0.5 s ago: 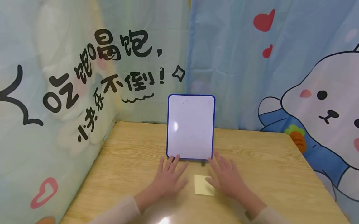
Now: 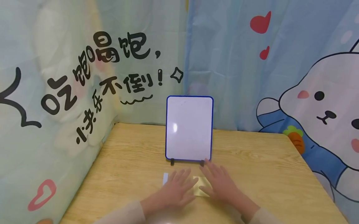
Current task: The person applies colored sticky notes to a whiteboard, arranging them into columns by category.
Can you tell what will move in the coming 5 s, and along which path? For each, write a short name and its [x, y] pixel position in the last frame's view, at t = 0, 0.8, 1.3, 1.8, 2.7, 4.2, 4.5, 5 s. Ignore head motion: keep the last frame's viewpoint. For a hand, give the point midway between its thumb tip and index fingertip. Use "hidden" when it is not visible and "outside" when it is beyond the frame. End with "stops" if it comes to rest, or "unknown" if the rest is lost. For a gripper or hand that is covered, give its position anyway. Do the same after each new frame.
yellow sticky note: [200, 186] [200, 186] [198, 186] [200, 182] [202, 180] [201, 173] stops
left hand: [207, 181] [207, 185] [206, 184] [206, 189] stops
right hand: [211, 171] [208, 183] [214, 188] [215, 182] [217, 174] [215, 164] stops

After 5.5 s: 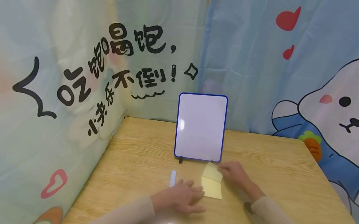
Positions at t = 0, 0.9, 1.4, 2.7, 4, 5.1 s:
yellow sticky note: [213, 172] [218, 166] [219, 165] [209, 125] [188, 108] [189, 111]
left hand: [215, 194] [215, 195] [216, 194] [204, 159] [189, 100] [192, 101]
right hand: [227, 164] [234, 161] [236, 160] [226, 123] [205, 109] [203, 116]

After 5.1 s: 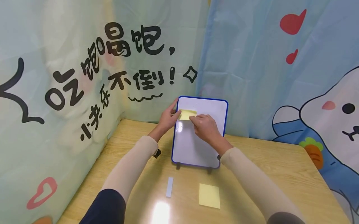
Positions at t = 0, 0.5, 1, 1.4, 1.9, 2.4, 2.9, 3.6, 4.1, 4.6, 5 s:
left hand: [191, 105] [191, 104] [191, 104] [191, 104] [191, 104] [191, 104] [191, 104] [190, 106] [181, 124] [167, 146] [167, 158]
right hand: [202, 120] [200, 120] [191, 119] [193, 120] [203, 121] [194, 121] [201, 121] [207, 125] [231, 134] [246, 158] [248, 169]

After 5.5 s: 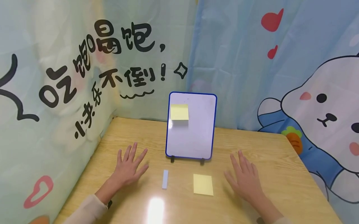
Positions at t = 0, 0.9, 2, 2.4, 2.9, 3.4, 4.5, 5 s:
right hand: [236, 159] [233, 160] [217, 167] [215, 176] [216, 186] [219, 188] [216, 178] [216, 177]

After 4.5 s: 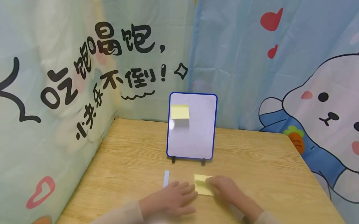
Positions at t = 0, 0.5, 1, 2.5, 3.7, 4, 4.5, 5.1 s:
yellow sticky note: [203, 182] [203, 181] [203, 180] [204, 176] [206, 172] [207, 171] [209, 169] [209, 168]
right hand: [217, 178] [217, 177] [217, 176] [221, 169] [223, 165] [225, 165] [227, 164] [228, 163]

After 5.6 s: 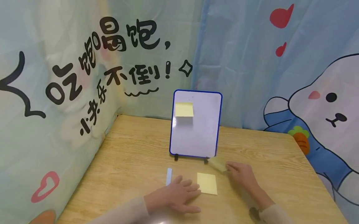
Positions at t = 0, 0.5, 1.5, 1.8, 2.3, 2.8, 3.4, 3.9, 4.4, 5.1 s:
yellow sticky note: [217, 165] [219, 163] [212, 143] [204, 136] [191, 129] [184, 127] [183, 131] [181, 135] stops
right hand: [235, 161] [237, 160] [231, 142] [223, 135] [211, 129] [204, 128] [202, 133] [198, 140] stops

